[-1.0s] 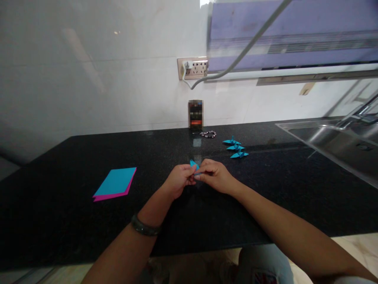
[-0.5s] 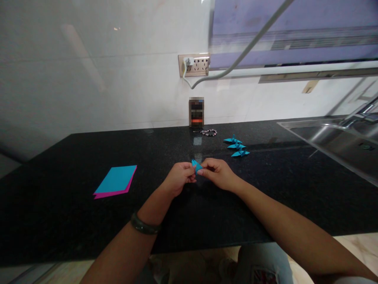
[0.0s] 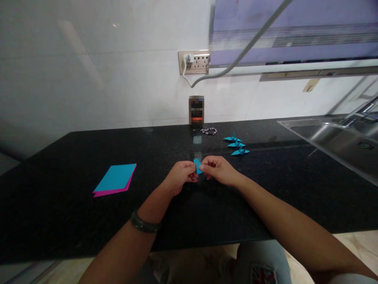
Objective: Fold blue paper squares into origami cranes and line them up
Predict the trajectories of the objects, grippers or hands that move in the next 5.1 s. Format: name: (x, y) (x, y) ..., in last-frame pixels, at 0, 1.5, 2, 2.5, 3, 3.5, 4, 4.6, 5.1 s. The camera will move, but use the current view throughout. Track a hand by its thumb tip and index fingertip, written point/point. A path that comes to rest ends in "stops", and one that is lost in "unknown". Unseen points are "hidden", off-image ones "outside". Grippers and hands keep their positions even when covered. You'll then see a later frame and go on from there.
left hand: (199, 168)/(198, 173) (202, 164)/(203, 172) (204, 171)/(201, 179) (201, 166)/(199, 173) (198, 161)/(198, 167) (199, 161)/(200, 170) (200, 163)/(197, 164) stops
right hand: (200, 168)/(203, 171) (203, 162)/(207, 157) (201, 166)/(206, 168) (202, 162)/(202, 165) (200, 168)/(202, 169) (201, 167)/(202, 168) (202, 164)/(206, 166) (203, 165)/(204, 167) (201, 165)/(200, 158)

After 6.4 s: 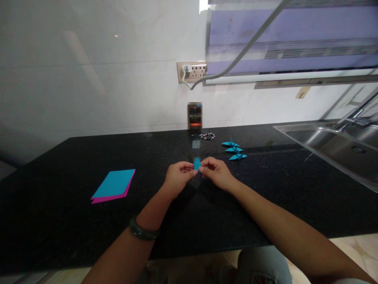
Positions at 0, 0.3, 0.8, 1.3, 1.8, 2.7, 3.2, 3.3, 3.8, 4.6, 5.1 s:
partly folded blue paper crane: (197, 164) (197, 164) (193, 171) (195, 171) (195, 172) (192, 170) (194, 171) (196, 168) (197, 162) stops
left hand: (199, 173)/(196, 167) (199, 173)/(196, 170) (199, 170)/(196, 175) (203, 173)/(197, 179) (201, 171)/(197, 180) (201, 171)/(195, 177) (194, 164)/(194, 172) (196, 164)/(196, 169) (195, 166)/(195, 166) (199, 170)/(192, 166) (200, 171)/(193, 164)
right hand: (199, 169)/(199, 169) (199, 169)/(201, 171) (198, 173)/(200, 176) (195, 182)/(198, 186) (194, 183)/(202, 188) (194, 180)/(200, 188) (195, 177)/(199, 180) (197, 172)/(202, 177) (200, 168)/(199, 170) (201, 167)/(203, 163) (202, 168)/(203, 168)

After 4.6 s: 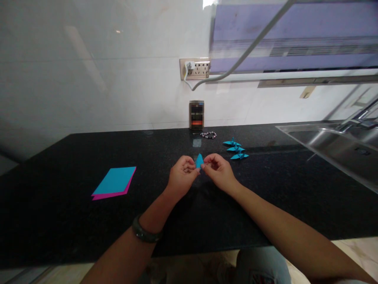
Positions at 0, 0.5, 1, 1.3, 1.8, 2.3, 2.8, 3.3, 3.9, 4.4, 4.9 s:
left hand: (201, 169)/(194, 165) (201, 170)/(194, 163) (202, 171)/(197, 164) (202, 170)/(198, 165) (199, 170)/(196, 166) (203, 172)/(199, 169) (198, 168)/(199, 168) (201, 171)/(197, 153) (201, 170)/(200, 167) (200, 170)/(198, 172) (199, 169)/(198, 173)
right hand: (203, 166)/(205, 162) (204, 167)/(204, 167) (202, 170)/(201, 167) (203, 169)/(202, 168) (203, 171)/(201, 170) (202, 172)/(202, 170) (204, 172)/(201, 171) (201, 170)/(201, 168) (203, 166)/(203, 167) (201, 168)/(201, 168) (200, 169)/(200, 170)

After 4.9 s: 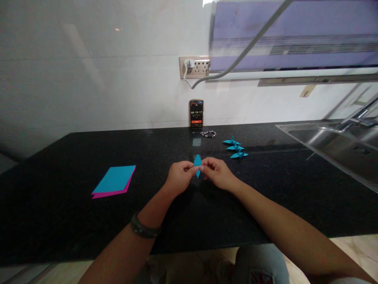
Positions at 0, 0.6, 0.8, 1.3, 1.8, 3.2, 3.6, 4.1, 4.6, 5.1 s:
left hand: (199, 167)/(197, 172) (202, 168)/(200, 162) (202, 169)/(203, 163) (200, 168)/(203, 164) (201, 169)/(193, 160) (200, 169)/(197, 167) (197, 168)/(196, 162) (200, 167)/(198, 165) (200, 167)/(200, 165) (199, 167)/(198, 168)

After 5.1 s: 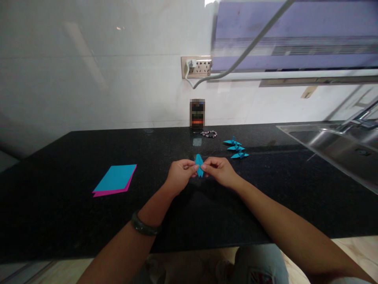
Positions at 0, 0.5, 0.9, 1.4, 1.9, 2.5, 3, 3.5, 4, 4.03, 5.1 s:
partly folded blue paper crane: (199, 165) (199, 167) (199, 167) (199, 165) (200, 163) (199, 167) (199, 168) (203, 169) (204, 170) (204, 171) (198, 172)
right hand: (202, 167)/(204, 171) (201, 168)/(203, 173) (200, 168)/(201, 171) (200, 169)/(202, 170) (199, 171)/(202, 169) (202, 167)/(203, 162) (202, 165)/(204, 165) (204, 163)/(205, 165) (206, 163)/(205, 166) (205, 163)/(204, 167) (202, 166)/(202, 168)

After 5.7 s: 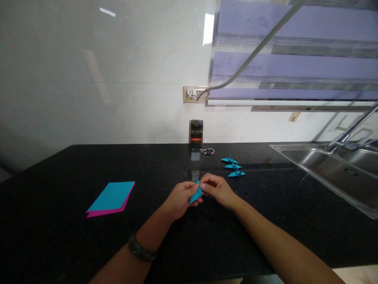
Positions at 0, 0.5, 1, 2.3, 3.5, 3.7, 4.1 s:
left hand: (201, 185)/(202, 189) (201, 186)/(202, 189) (203, 190)/(204, 192) (203, 190)/(202, 193) (206, 192)/(205, 193) (205, 190)/(204, 192) (201, 186)/(201, 188)
right hand: (202, 186)/(201, 186) (202, 186)/(202, 187) (203, 188)/(202, 185) (207, 194)/(204, 191) (205, 193)/(200, 193) stops

